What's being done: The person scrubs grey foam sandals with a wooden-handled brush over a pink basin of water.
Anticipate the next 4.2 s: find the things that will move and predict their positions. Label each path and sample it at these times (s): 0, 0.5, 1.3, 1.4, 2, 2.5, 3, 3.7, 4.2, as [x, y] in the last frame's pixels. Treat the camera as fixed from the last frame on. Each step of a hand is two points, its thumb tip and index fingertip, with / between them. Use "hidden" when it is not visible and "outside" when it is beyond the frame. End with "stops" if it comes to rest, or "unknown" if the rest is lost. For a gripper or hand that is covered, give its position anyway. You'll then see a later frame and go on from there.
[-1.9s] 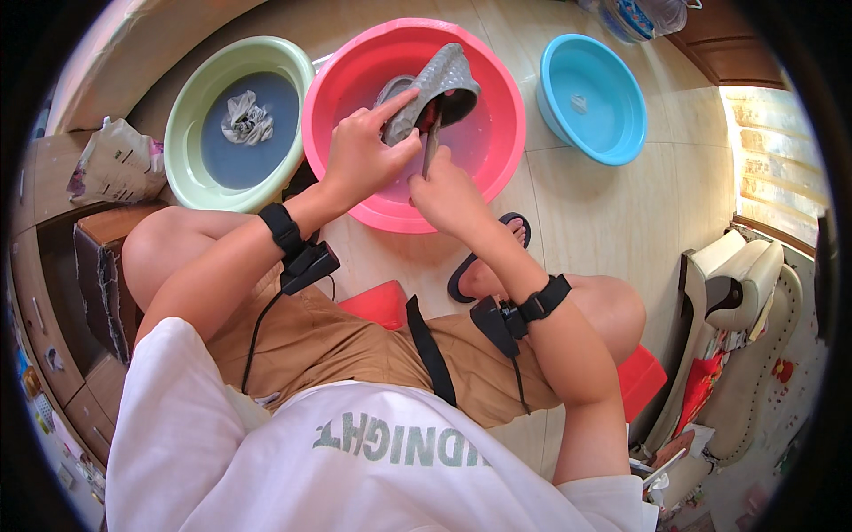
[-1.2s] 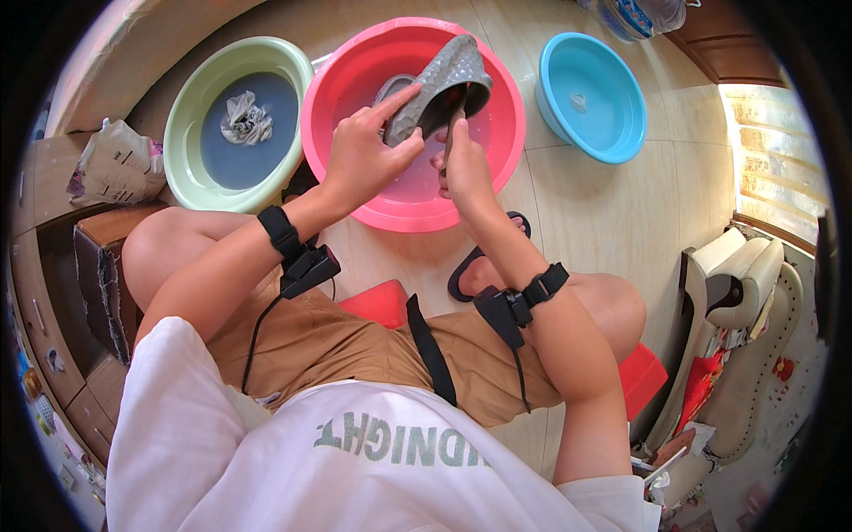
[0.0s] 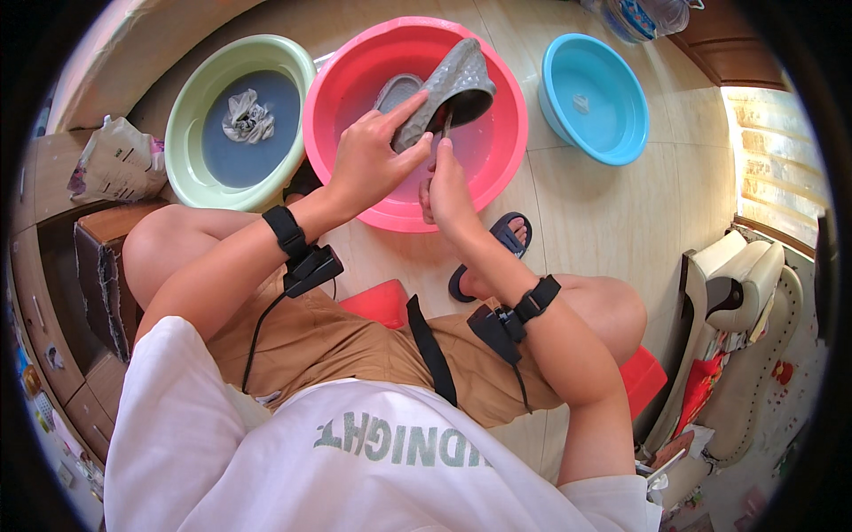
grey foam sandal: [445, 93] [451, 104] [454, 105] [453, 103] [449, 98] [433, 94] [451, 106] [452, 106] [427, 92]
wooden-handled brush: [443, 136] [462, 124] [477, 112] [476, 110] [460, 117] [440, 131] [465, 120] [462, 122] [430, 135]
left hand: [426, 141]/[425, 96] [430, 147]/[434, 103] [428, 137]/[436, 106] [426, 137]/[435, 105] [423, 132]/[430, 104] [413, 117]/[415, 90] [425, 138]/[434, 111] [427, 130]/[432, 107] [407, 108]/[410, 85]
right hand: [448, 139]/[422, 164] [466, 120]/[443, 149] [480, 111]/[451, 136] [480, 109]/[451, 134] [464, 117]/[438, 146] [436, 142]/[423, 167] [465, 119]/[443, 145] [462, 116]/[442, 151] [427, 139]/[414, 173]

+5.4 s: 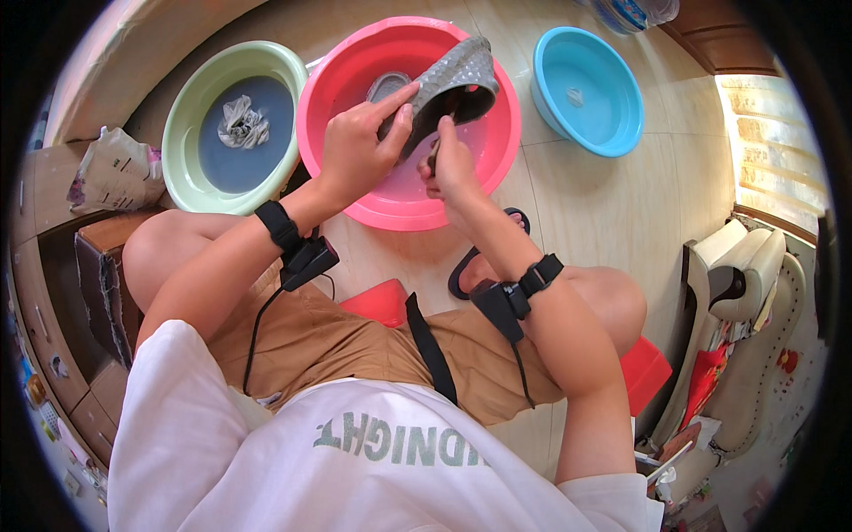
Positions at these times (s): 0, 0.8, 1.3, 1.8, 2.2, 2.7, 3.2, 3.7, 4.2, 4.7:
grey foam sandal: [441, 90] [437, 94] [421, 92] [444, 104] [423, 97] [443, 107] [414, 92] [449, 101] [429, 93] [412, 104]
wooden-handled brush: [443, 126] [449, 119] [417, 139] [449, 124] [420, 133] [452, 124] [410, 148] [461, 114] [445, 110] [416, 137]
left hand: [406, 110]/[414, 83] [404, 112]/[413, 86] [397, 110]/[399, 92] [412, 126]/[422, 105] [398, 114]/[402, 92] [415, 124]/[420, 108] [393, 104]/[395, 87] [418, 124]/[425, 105] [402, 113]/[406, 96] [385, 99]/[388, 88]
right hand: [444, 116]/[432, 149] [452, 107]/[435, 138] [413, 138]/[398, 173] [454, 106]/[434, 138] [419, 129]/[407, 168] [457, 106]/[433, 140] [398, 150]/[396, 181] [454, 104]/[441, 130] [437, 104]/[425, 133] [409, 134]/[399, 166]

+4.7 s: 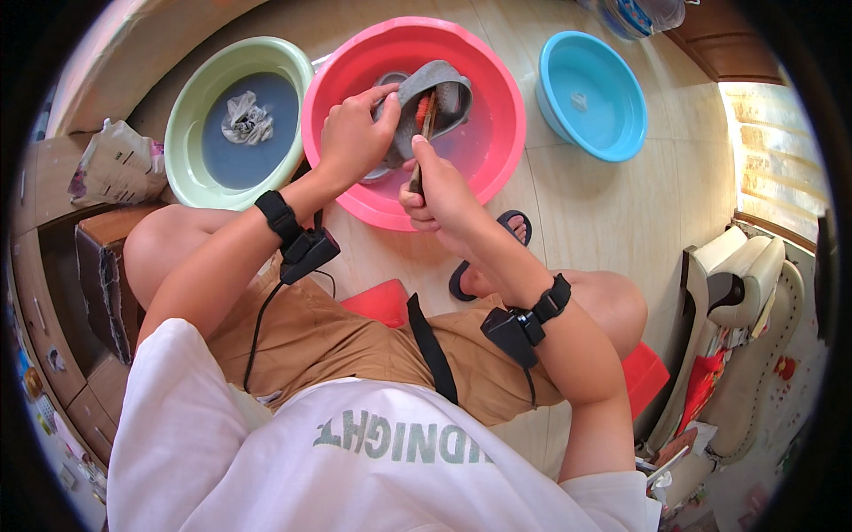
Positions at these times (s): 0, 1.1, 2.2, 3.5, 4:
grey foam sandal: [421, 104] [416, 99] [419, 114] [449, 130] [443, 141]
wooden-handled brush: [425, 137] [423, 129] [440, 137] [520, 108] [517, 103]
left hand: [395, 98]/[397, 87] [401, 100]/[401, 88] [375, 92]/[376, 87] [420, 155]/[415, 139] [415, 168]/[405, 152]
right hand: [418, 134]/[406, 166] [419, 128]/[416, 163] [440, 144]/[446, 176] [499, 116]/[510, 131] [500, 112]/[509, 128]

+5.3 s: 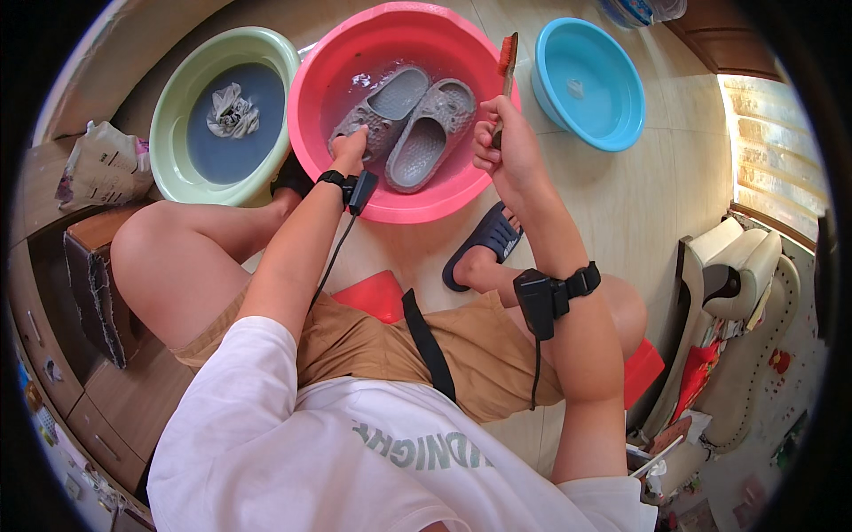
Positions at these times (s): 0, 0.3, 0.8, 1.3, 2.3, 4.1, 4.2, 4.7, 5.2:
grey foam sandal: [379, 113] [396, 116] [382, 110] [380, 83] [367, 39] [353, 38] [354, 41] [384, 74] [400, 56]
wooden-handled brush: [506, 89] [510, 94] [505, 79] [495, 51] [459, 86] [470, 99] [464, 100] [444, 95] [458, 70]
left hand: [367, 128]/[358, 135] [372, 130]/[364, 136] [368, 117]/[361, 123] [374, 84]/[353, 74] [320, 4]/[325, 14] outside/[310, 1] outside/[316, 4] [385, 11]/[364, 8] [367, 25]/[305, 22]
right hand: [489, 103]/[484, 114] [489, 103]/[478, 110] [491, 100]/[479, 105] [478, 92]/[487, 88] [491, 135]/[511, 110] [504, 120]/[516, 130] [498, 120]/[511, 131] [442, 98]/[454, 112] [471, 72]/[466, 113]

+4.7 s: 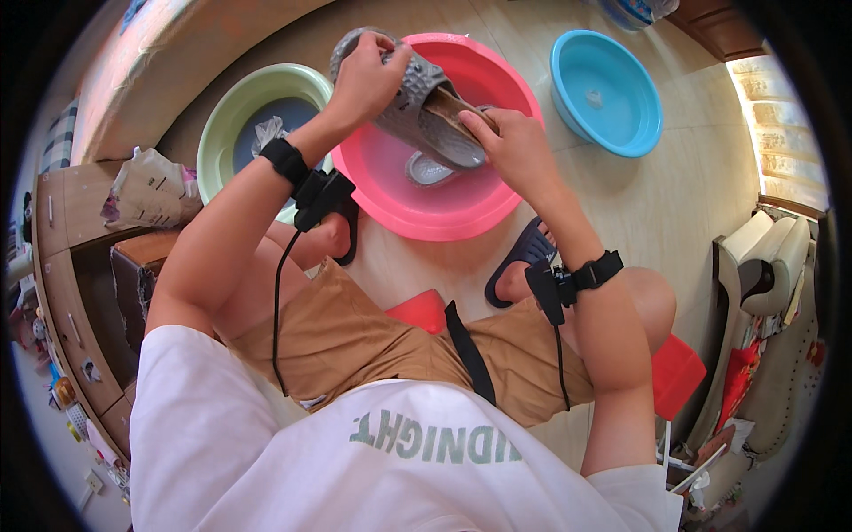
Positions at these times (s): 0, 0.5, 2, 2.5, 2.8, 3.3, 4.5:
grey foam sandal: [411, 102] [423, 85] [429, 68] [410, 80] [400, 77] [400, 67] [393, 56]
wooden-handled brush: [466, 117] [475, 93] [474, 94] [455, 116] stops
left hand: [404, 46]/[386, 43] [391, 59]/[336, 59] [396, 46]/[457, 64] [418, 75]/[429, 82] [409, 73]/[417, 78] [416, 65]/[423, 69] [401, 66]/[414, 69]
right hand: [464, 120]/[477, 132] [486, 94]/[487, 132] [493, 97]/[492, 139] [476, 129]/[488, 163] [514, 111]/[527, 132] [710, 76]/[710, 71] [532, 197]/[533, 194]

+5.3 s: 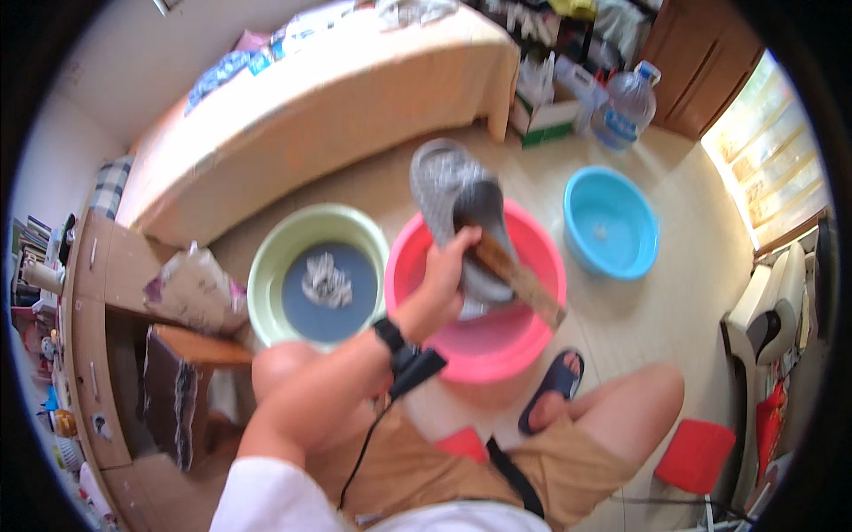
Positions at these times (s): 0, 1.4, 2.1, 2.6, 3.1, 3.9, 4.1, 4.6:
grey foam sandal: [463, 221] [461, 226] [470, 229] [481, 244] [476, 239] [467, 246] [461, 252] [490, 276]
wooden-handled brush: [516, 278] [510, 280] [518, 279] [516, 309] [507, 299] [501, 279] [501, 287] [521, 284]
left hand: [478, 232]/[477, 229] [472, 232]/[480, 234] [476, 233]/[478, 234] [491, 254]/[490, 254] [485, 251]/[482, 245] [459, 237]/[483, 242] [455, 243]/[479, 248] [484, 270]/[506, 274]
right hand: [573, 329]/[572, 328] [639, 311]/[638, 313] [697, 295]/[692, 299] [655, 249]/[653, 265] [564, 259]/[554, 263] [519, 310]/[514, 285] [524, 316]/[518, 295] [524, 290]/[524, 281]

